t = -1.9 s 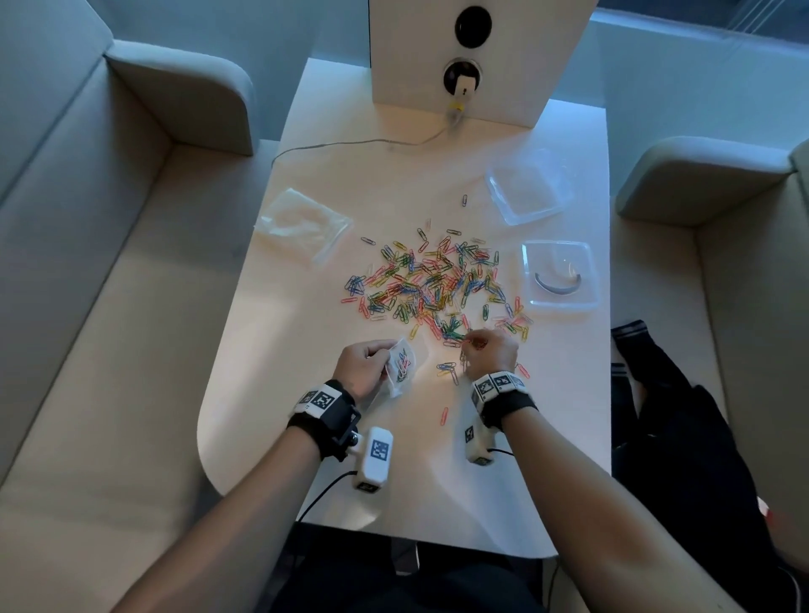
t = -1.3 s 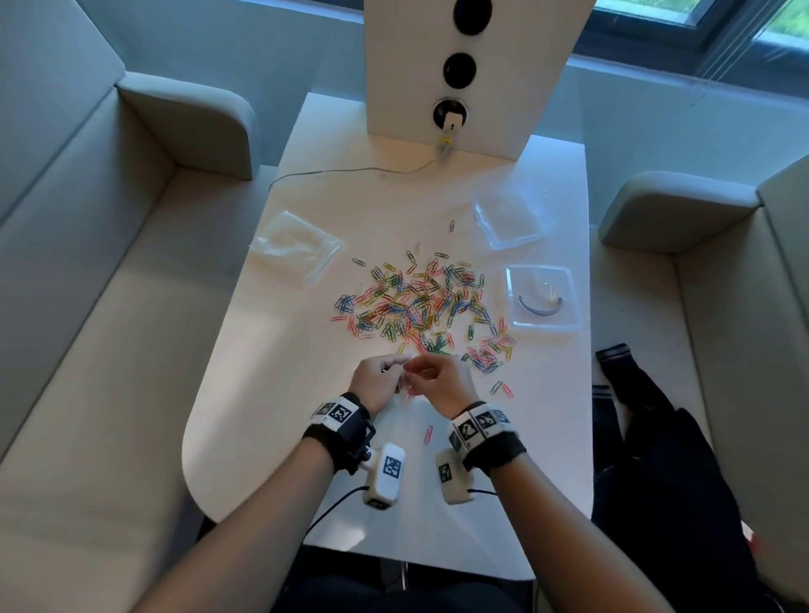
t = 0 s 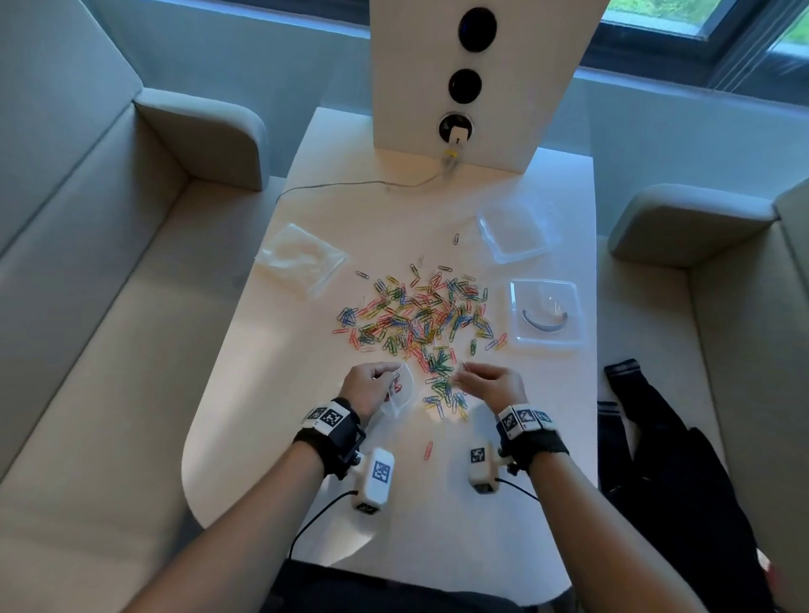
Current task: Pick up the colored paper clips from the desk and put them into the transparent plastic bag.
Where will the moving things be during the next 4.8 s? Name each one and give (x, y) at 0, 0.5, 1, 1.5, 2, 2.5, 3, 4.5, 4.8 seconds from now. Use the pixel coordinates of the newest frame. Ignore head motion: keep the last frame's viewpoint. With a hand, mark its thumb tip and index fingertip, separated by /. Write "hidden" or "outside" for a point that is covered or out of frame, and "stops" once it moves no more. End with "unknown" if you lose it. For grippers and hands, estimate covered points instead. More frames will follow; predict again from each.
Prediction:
small transparent plastic bag: (398, 388) (407, 381) (378, 386) (368, 371) (409, 368) (415, 371) (408, 366) (402, 370) (377, 370)
left hand: (385, 376)/(399, 365) (406, 378)/(417, 368) (370, 380)/(371, 388) (354, 358)/(361, 362) (402, 361)/(406, 368) (404, 359)/(414, 357) (393, 356)/(401, 351) (382, 359)/(395, 353) (359, 360)/(370, 355)
right hand: (457, 373)/(462, 367) (411, 390)/(405, 400) (442, 418)/(500, 384) (427, 374)/(433, 361) (439, 355)/(439, 350) (426, 371)/(417, 376) (458, 347)/(482, 315) (439, 370)/(454, 350) (419, 459)/(456, 378)

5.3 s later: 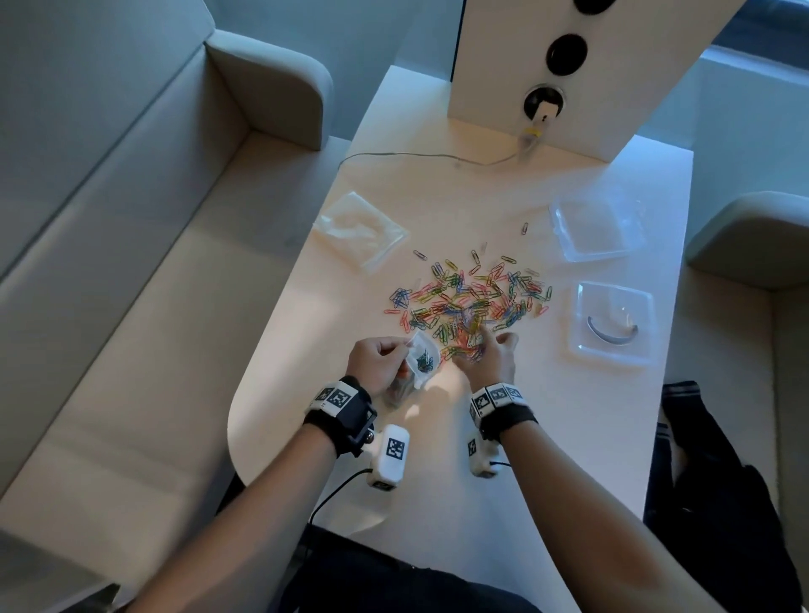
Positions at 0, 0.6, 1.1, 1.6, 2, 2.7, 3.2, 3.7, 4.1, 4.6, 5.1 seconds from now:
small transparent plastic bag: (418, 363) (439, 358) (449, 348) (443, 347) (433, 356) (452, 357) (450, 362) (423, 332) (352, 278) (371, 303) (390, 320)
pile of colored paper clips: (469, 300) (469, 300) (469, 300) (469, 300) (469, 300) (469, 300) (469, 300) (469, 300) (469, 300) (440, 300) (447, 309)
left hand: (402, 348)/(413, 344) (429, 345)/(435, 345) (442, 337)/(453, 333) (437, 330)/(441, 337) (426, 338)/(428, 347) (447, 342)/(446, 357) (444, 344)/(455, 353) (406, 305)/(416, 309) (332, 262)/(344, 264) (359, 297)/(370, 289) (375, 313)/(385, 308)
right hand: (454, 360)/(478, 329) (492, 355)/(492, 350) (455, 351)/(450, 338) (512, 278)/(521, 266) (503, 317)/(504, 294) (500, 334)/(493, 325) (465, 362)/(462, 347) (442, 306)/(432, 299) (504, 239)/(521, 225) (446, 286)/(449, 269) (473, 311)/(475, 304)

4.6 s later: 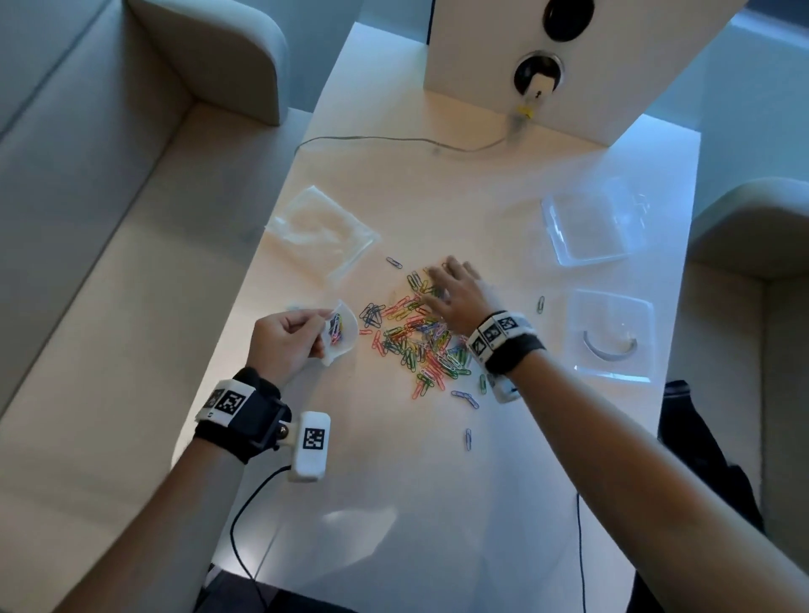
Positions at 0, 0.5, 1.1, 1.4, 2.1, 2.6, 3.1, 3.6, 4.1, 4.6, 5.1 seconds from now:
small transparent plastic bag: (335, 332) (358, 352) (374, 363) (346, 354) (314, 357) (355, 367) (382, 365) (391, 359) (364, 333) (366, 332) (387, 348)
pile of colored paper clips: (417, 331) (425, 343) (408, 354) (408, 354) (447, 354) (462, 377) (462, 377) (462, 377) (462, 377) (419, 385) (495, 505)
left hand: (319, 326)/(333, 315) (340, 345)/(352, 337) (364, 351)/(379, 343) (319, 346)/(337, 334) (293, 350)/(308, 338) (338, 356)/(353, 350) (366, 356)/(381, 352) (377, 350)/(395, 346) (348, 316)/(363, 305) (348, 319)/(365, 311) (372, 332)/(386, 328)
right hand: (424, 300)/(428, 277) (456, 329)/(458, 320) (391, 353)/(382, 346) (410, 284)/(405, 273) (398, 363)/(373, 336) (463, 339)/(465, 325) (392, 363)/(389, 352) (396, 361)/(386, 367) (515, 298)/(520, 283) (420, 324)/(425, 288) (456, 342)/(451, 340)

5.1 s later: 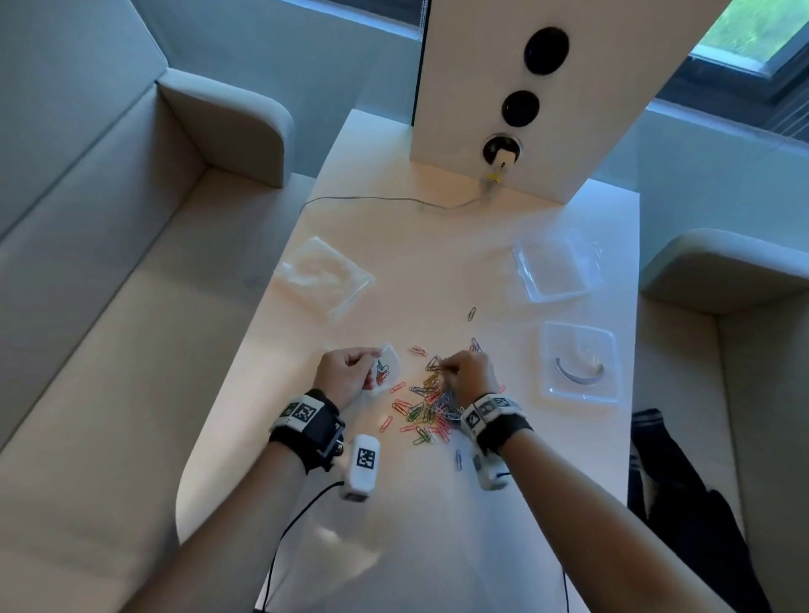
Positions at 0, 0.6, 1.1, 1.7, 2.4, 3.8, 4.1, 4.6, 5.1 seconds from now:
small transparent plastic bag: (383, 372) (394, 375) (391, 375) (383, 378) (393, 382) (330, 389) (337, 390) (347, 391) (362, 389)
pile of colored paper clips: (431, 402) (431, 402) (431, 402) (433, 398) (429, 408) (429, 408) (429, 408) (421, 414) (413, 425)
left hand: (369, 358)/(381, 355) (387, 361)/(398, 357) (373, 363)/(386, 358) (368, 367)/(383, 362) (382, 368)/(395, 364) (308, 376)/(321, 377) (321, 378)/(333, 375) (331, 378)/(342, 376) (352, 374)/(362, 378)
right hand: (443, 370)/(439, 368) (400, 364)/(399, 356) (448, 332)/(432, 325) (455, 397)/(453, 373) (460, 359)/(455, 349) (390, 342)/(386, 315) (436, 380)/(440, 365) (441, 389)/(436, 389) (460, 368)/(455, 360)

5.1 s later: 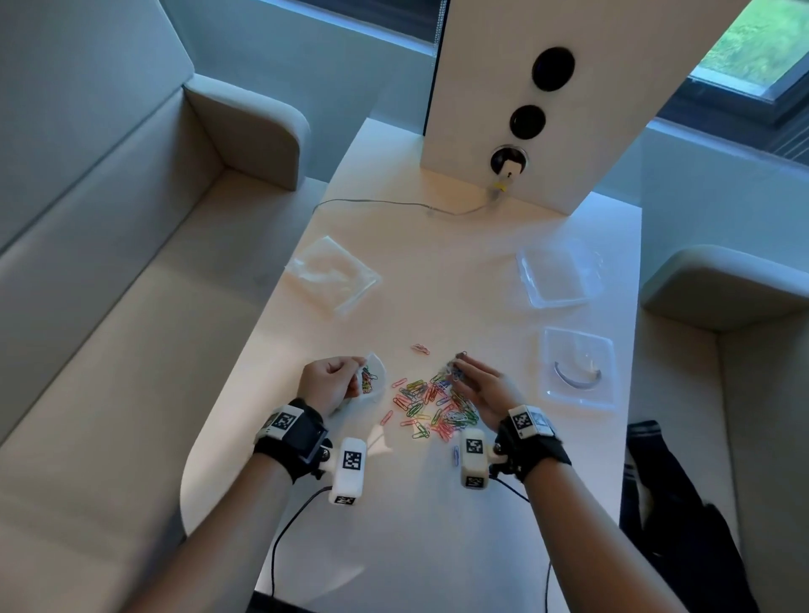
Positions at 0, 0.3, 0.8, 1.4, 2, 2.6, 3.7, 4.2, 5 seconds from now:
small transparent plastic bag: (365, 380) (382, 380) (362, 374) (311, 388) (370, 397) (391, 398) (390, 397) (393, 407) (362, 408)
left hand: (357, 366)/(366, 370) (370, 368)/(382, 367) (341, 364)/(355, 362) (294, 378)/(304, 374) (357, 383)/(368, 384) (381, 384)/(392, 387) (379, 384)/(390, 384) (380, 396)/(391, 395) (342, 397)/(356, 393)
right hand: (460, 366)/(456, 358) (401, 357)/(399, 349) (395, 349)/(378, 343) (362, 434)/(366, 391) (433, 432)/(422, 428) (422, 382)/(417, 375) (450, 439)/(443, 412) (466, 415)/(468, 405) (421, 366)/(412, 356)

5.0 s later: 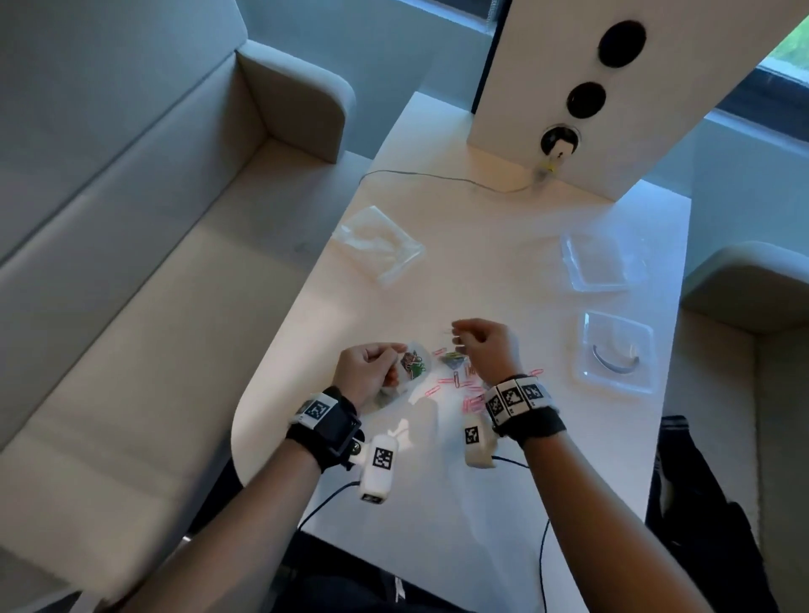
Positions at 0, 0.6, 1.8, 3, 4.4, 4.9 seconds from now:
small transparent plastic bag: (410, 368) (405, 381) (445, 388) (430, 375) (445, 396) (422, 388)
pile of colored paper clips: (458, 375) (476, 375) (479, 382) (460, 395) hidden (444, 403)
left hand: (391, 356)/(405, 353) (392, 370)/(403, 369) (437, 378)/(452, 385) (420, 360)/(428, 361) (434, 384)/(446, 382) (403, 377)/(417, 374)
right hand: (465, 335)/(456, 325) (447, 407)/(448, 371) (452, 381)/(451, 375) (472, 415)/(478, 375) (453, 389)/(449, 368) (453, 381)/(467, 354)

